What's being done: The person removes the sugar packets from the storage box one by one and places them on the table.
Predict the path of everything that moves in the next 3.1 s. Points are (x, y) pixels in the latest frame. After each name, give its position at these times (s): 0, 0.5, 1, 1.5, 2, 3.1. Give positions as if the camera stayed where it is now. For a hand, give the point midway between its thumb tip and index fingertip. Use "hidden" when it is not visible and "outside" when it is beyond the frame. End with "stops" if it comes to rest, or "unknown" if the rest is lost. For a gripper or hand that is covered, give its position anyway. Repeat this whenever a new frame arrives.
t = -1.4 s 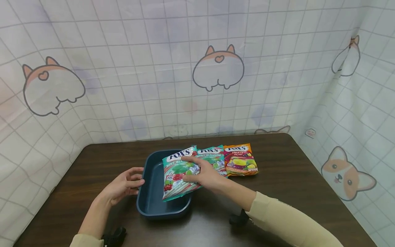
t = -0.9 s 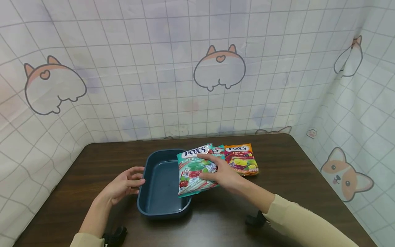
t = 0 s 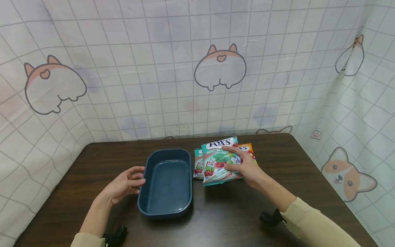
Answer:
teal Fox's mint candy packet: (221, 161) (234, 158) (248, 156) (261, 154) (273, 153) (272, 158)
right hand: (222, 155) (234, 152) (247, 148) (260, 147) (272, 147) (269, 151)

